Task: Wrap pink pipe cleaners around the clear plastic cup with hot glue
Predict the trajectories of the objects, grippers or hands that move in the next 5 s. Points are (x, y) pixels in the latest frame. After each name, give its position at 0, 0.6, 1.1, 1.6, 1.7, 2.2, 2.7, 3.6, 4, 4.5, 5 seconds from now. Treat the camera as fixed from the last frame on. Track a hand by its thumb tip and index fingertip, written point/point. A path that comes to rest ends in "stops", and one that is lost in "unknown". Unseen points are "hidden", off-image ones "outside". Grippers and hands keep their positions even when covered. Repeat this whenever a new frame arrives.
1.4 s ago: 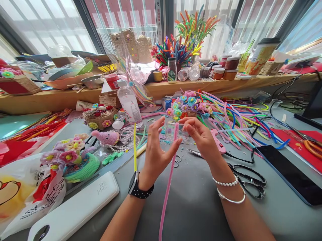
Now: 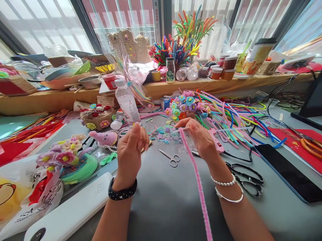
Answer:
clear plastic cup: (179, 136) (174, 133) (173, 134) (172, 134) stops
pink pipe cleaner: (199, 182) (183, 180) (185, 179) (189, 180) (188, 180) (180, 181) stops
left hand: (139, 124)/(141, 149) (182, 141)/(172, 126) (183, 141)/(172, 127) (180, 138)/(171, 127) (179, 138)/(170, 127) (177, 137)/(169, 127) stops
right hand: (192, 123)/(185, 134) (188, 127)/(180, 123) (180, 133)/(177, 121) (180, 133)/(174, 118) (181, 133)/(174, 118) (179, 141)/(175, 118) (177, 146)/(173, 119) (176, 147)/(172, 120) stops

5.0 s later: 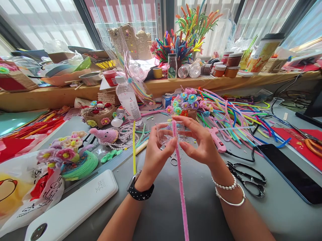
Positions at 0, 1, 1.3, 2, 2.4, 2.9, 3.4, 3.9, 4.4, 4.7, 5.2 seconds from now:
clear plastic cup: (171, 132) (171, 133) (171, 132) (161, 128) (161, 128) (161, 130) (160, 128) (157, 127) (159, 128) stops
pink pipe cleaner: (181, 181) (180, 181) (178, 181) (174, 179) (167, 180) (173, 180) (166, 179) (170, 179) (175, 180) stops
left hand: (177, 136)/(169, 126) (178, 135)/(169, 127) (176, 136)/(170, 127) (168, 130)/(160, 122) (171, 131)/(160, 125) (171, 130)/(162, 126) (168, 128)/(161, 126) (165, 126)/(156, 124) (169, 128)/(159, 126) (168, 128)/(158, 125) (171, 130)/(161, 125)
right hand: (177, 145)/(173, 118) (181, 140)/(174, 119) (186, 130)/(174, 118) (180, 134)/(176, 131) (179, 135)/(176, 136) (179, 133)/(176, 136) (179, 133)/(177, 137) (177, 135)/(170, 129) (177, 134)/(172, 134) (178, 136)/(175, 139) (200, 123)/(200, 119)

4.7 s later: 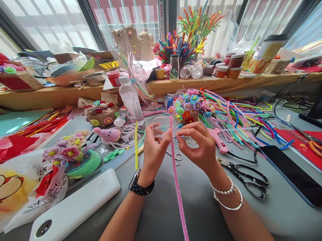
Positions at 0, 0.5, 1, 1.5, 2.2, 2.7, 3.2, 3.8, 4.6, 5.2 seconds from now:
pink pipe cleaner: (176, 179) (176, 179) (177, 177) (183, 178) (185, 174) (185, 176) (184, 178) (182, 178) (182, 178) (180, 179)
left hand: (171, 128)/(161, 125) (174, 130)/(163, 125) (167, 127)/(161, 122) (170, 126)/(164, 122) (176, 131)/(161, 121) (177, 133)/(164, 124) (176, 132)/(163, 123) (172, 129)/(164, 123) stops
right hand: (180, 136)/(177, 138) (203, 123)/(203, 119) (189, 128)/(186, 124) (188, 124)/(189, 127) (182, 132)/(178, 128) (183, 130)/(180, 131) (182, 131)/(180, 133) (180, 133)/(179, 135) stops

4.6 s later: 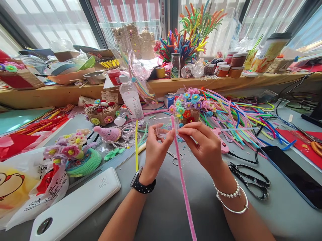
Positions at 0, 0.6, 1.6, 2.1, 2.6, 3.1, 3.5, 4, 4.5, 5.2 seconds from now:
clear plastic cup: (164, 128) (164, 128) (164, 128) (165, 129) (176, 134) (171, 126) (175, 126) (170, 126) (160, 122) (163, 123)
pink pipe cleaner: (182, 178) (180, 179) (178, 180) (177, 179) (180, 182) (181, 177) (175, 176) (179, 176) (174, 174) (173, 174)
left hand: (174, 128)/(164, 125) (174, 129)/(163, 126) (176, 130)/(164, 126) (177, 129)/(166, 127) (185, 136)/(176, 130) (173, 128)/(172, 121) (170, 128)/(178, 126) (170, 129)/(171, 120) (156, 124)/(162, 118) (160, 124)/(163, 119)
right hand: (182, 133)/(178, 134) (181, 132)/(178, 133) (182, 132)/(177, 133) (183, 132)/(179, 133) (197, 122)/(195, 124) (205, 120)/(205, 119) (203, 120)/(195, 118) (192, 128)/(193, 126) (192, 123)/(190, 131) (183, 128)/(178, 123)

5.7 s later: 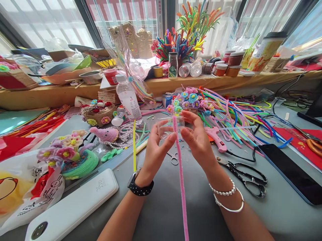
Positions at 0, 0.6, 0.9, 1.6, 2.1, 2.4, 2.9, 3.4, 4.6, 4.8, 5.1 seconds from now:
clear plastic cup: (171, 127) (173, 129) (172, 129) (172, 129) (172, 129) (174, 131) (176, 124) stops
pink pipe cleaner: (182, 178) (186, 179) (182, 179) (177, 179) (176, 179) (145, 182) (106, 172) (118, 164) (125, 161) (127, 160) (136, 155)
left hand: (174, 132)/(169, 121) (177, 133)/(171, 122) (176, 132)/(171, 122) (175, 134)/(170, 124) (175, 133)/(170, 124) (170, 133)/(181, 133) (175, 138)/(168, 113) (167, 131)/(166, 114) (172, 133)/(166, 116) (172, 133)/(166, 116) (170, 130)/(166, 117)
right hand: (180, 129)/(182, 113) (182, 129)/(179, 116) (179, 131)/(179, 117) (179, 132)/(180, 120) (179, 131)/(179, 120) (181, 136)/(180, 138) (185, 129)/(184, 130) (176, 136)/(171, 134) (178, 135)/(175, 138) (177, 135)/(174, 137) (177, 135)/(173, 135)

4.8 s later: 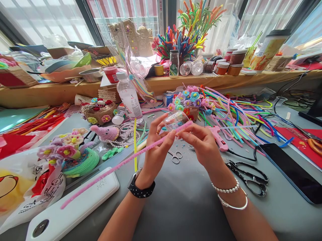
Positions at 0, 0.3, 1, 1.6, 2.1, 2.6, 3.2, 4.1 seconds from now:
clear plastic cup: (177, 123) (176, 123) (175, 122) (179, 124) (178, 134) (176, 131) (169, 132) (168, 133)
pink pipe cleaner: (129, 159) (138, 153) (133, 156) (134, 165) (166, 181) (190, 177) (193, 172) (186, 180)
left hand: (174, 131)/(168, 114) (172, 128)/(168, 115) (170, 130)/(165, 115) (183, 140)/(169, 112) (175, 134)/(180, 126) (181, 139)/(172, 115) (182, 139)/(164, 116) (179, 136)/(168, 120)
right hand: (179, 133)/(176, 136) (179, 133)/(175, 133) (181, 131)/(174, 135) (188, 128)/(184, 129) (187, 131)/(186, 145) (191, 127)/(190, 122) (185, 131)/(183, 132) (187, 131)/(182, 133)

